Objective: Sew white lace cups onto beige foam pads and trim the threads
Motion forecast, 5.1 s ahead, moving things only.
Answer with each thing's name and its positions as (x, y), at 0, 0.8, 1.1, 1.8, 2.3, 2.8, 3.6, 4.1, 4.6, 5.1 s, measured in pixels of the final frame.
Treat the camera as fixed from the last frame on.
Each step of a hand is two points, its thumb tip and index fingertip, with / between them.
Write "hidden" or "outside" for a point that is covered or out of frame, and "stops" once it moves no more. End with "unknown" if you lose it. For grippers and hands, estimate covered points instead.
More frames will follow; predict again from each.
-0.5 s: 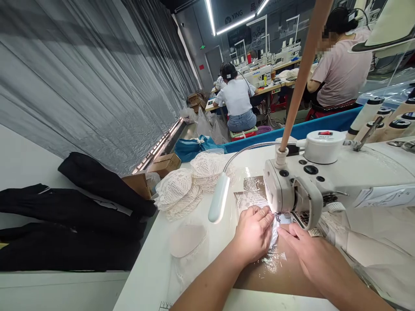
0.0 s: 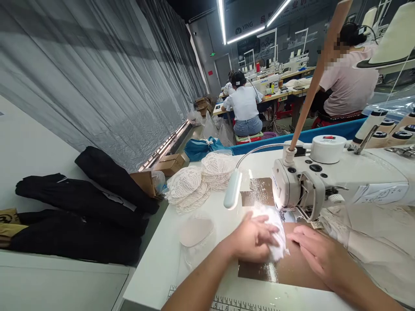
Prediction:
white lace cup with beige foam pad: (268, 232) (280, 259) (278, 254) (275, 238) (268, 239) (268, 238) (268, 235) (266, 236) (267, 236) (264, 221)
left hand: (268, 252)/(282, 251) (281, 249)/(285, 227) (281, 246)/(284, 223) (275, 246)/(284, 234) (275, 239)/(273, 243) (280, 251)/(288, 249) (279, 253)/(288, 248) (281, 252)/(288, 241) (278, 252)/(285, 234) (271, 235)/(282, 221)
right hand: (305, 241)/(288, 240) (306, 240)/(286, 232) (306, 238)/(287, 231) (309, 238)/(290, 233) (303, 251)/(291, 254) (308, 257)/(297, 261) (310, 254)/(296, 255) (309, 254)/(296, 257) (309, 253)/(298, 258) (304, 240)/(291, 240)

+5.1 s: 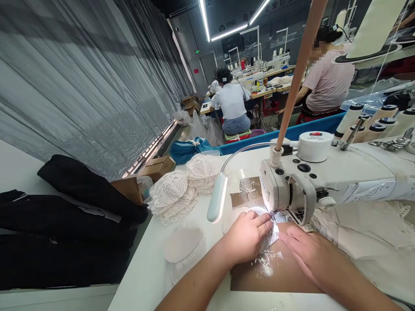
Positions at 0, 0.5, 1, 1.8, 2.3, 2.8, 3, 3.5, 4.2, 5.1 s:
white lace cup with beige foam pad: (255, 225) (248, 215) (247, 212) (248, 214) (264, 247) (263, 244) (262, 241) (261, 233) (260, 231) (255, 232)
left hand: (263, 240)/(273, 223) (265, 233)/(275, 226) (261, 228)/(272, 218) (259, 226)/(267, 216) (266, 239)/(264, 239) (269, 242)/(276, 228) (266, 240)/(276, 228) (264, 240)/(274, 231) (259, 239)/(272, 231) (239, 212)/(236, 216)
right hand: (296, 242)/(284, 242) (298, 238)/(275, 225) (298, 237)/(276, 225) (292, 236)/(275, 227) (298, 236)/(281, 225) (294, 238)/(276, 228) (294, 237)/(276, 226) (286, 228)/(286, 236) (303, 242)/(290, 244) (285, 253)/(274, 246)

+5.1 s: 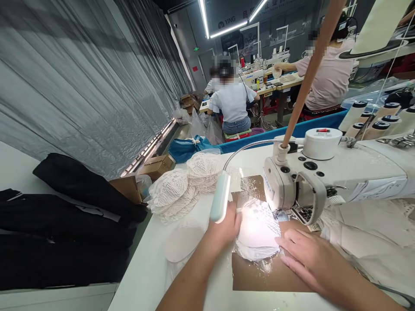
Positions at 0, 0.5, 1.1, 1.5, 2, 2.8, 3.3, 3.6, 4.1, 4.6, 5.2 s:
white lace cup with beige foam pad: (257, 231) (259, 234) (259, 233) (260, 232) (260, 226) (258, 223) (257, 217) (256, 211) (254, 214) (253, 213) (256, 217)
left hand: (240, 211)/(238, 214) (267, 232)/(263, 223) (267, 231)/(263, 223) (269, 231)/(264, 225) (265, 225)/(260, 216) (255, 228)/(255, 213) (255, 224)/(255, 230) (269, 232)/(276, 225) (277, 238)/(279, 230) (274, 237)/(277, 226) (269, 245)/(271, 244)
right hand: (288, 253)/(277, 245) (288, 250)/(286, 255) (308, 236)/(290, 232) (299, 238)/(279, 230) (303, 235)/(282, 223) (302, 240)/(276, 227) (301, 238)/(279, 227) (300, 246)/(272, 233) (303, 244)/(278, 233) (303, 238)/(278, 225) (301, 250)/(276, 245)

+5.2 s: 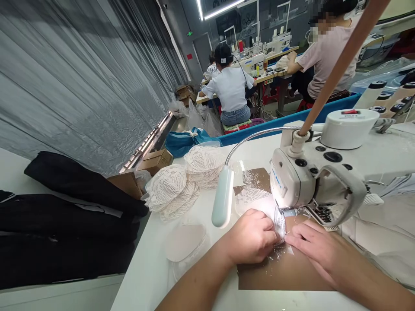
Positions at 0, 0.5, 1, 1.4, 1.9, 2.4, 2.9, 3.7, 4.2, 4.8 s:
white lace cup with beige foam pad: (261, 213) (261, 213) (260, 212) (259, 210) (259, 209) (257, 206) (258, 209) (254, 201) (242, 205) (237, 196)
white lace cup with beige foam pad: (186, 247) (186, 247) (186, 247) (186, 247) (186, 247) (186, 247) (186, 247) (186, 247) (186, 247) (271, 297)
left hand: (276, 243)/(278, 240) (276, 243)/(284, 239) (274, 244)/(283, 240) (281, 236)/(282, 226) (281, 232)/(282, 219) (281, 231)/(281, 221) (281, 239)/(283, 232) (269, 218)/(269, 206) (236, 217)/(231, 200) (265, 304)/(260, 259)

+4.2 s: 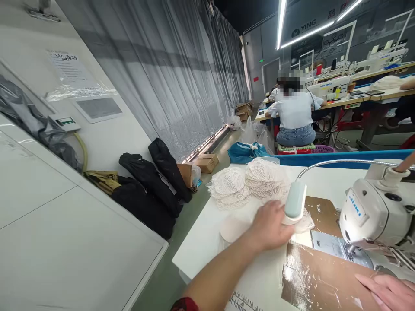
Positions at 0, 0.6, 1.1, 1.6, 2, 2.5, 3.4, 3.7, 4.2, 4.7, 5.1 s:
white lace cup with beige foam pad: (297, 221) (293, 209) stops
white lace cup with beige foam pad: (233, 232) outside (340, 298) (354, 300) (354, 308) (349, 301) (323, 281) (322, 280) (320, 273) (319, 270) (321, 268)
left hand: (291, 227)/(287, 211) (317, 302)/(315, 272) (357, 275)/(323, 252) (335, 261)/(343, 253) (356, 294)/(356, 278) (352, 296)/(350, 257) (357, 300)/(350, 272) (351, 295)/(349, 271) (343, 278)/(344, 258) (344, 276)/(357, 270) (341, 274)/(357, 262)

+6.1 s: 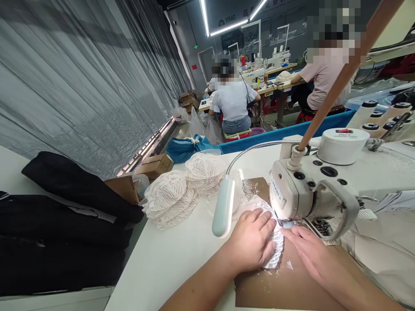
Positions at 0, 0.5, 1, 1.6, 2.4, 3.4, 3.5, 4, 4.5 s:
white lace cup with beige foam pad: (263, 232) (262, 229) (260, 229) (261, 228) (260, 227) (259, 224) stops
left hand: (278, 245)/(277, 224) (272, 244)/(271, 227) (265, 239)/(262, 248) (273, 242)/(280, 240) (284, 248)/(285, 231) (281, 256)/(284, 246) (281, 256)/(284, 246) (280, 249)/(285, 237) (279, 247)/(285, 232)
right hand: (303, 244)/(281, 230) (302, 255)/(283, 251) (302, 259)/(285, 261) (308, 256)/(281, 247) (307, 247)/(282, 234) (312, 263)/(286, 256) (310, 261)/(286, 254) (314, 258)/(286, 246) (315, 256)/(286, 241)

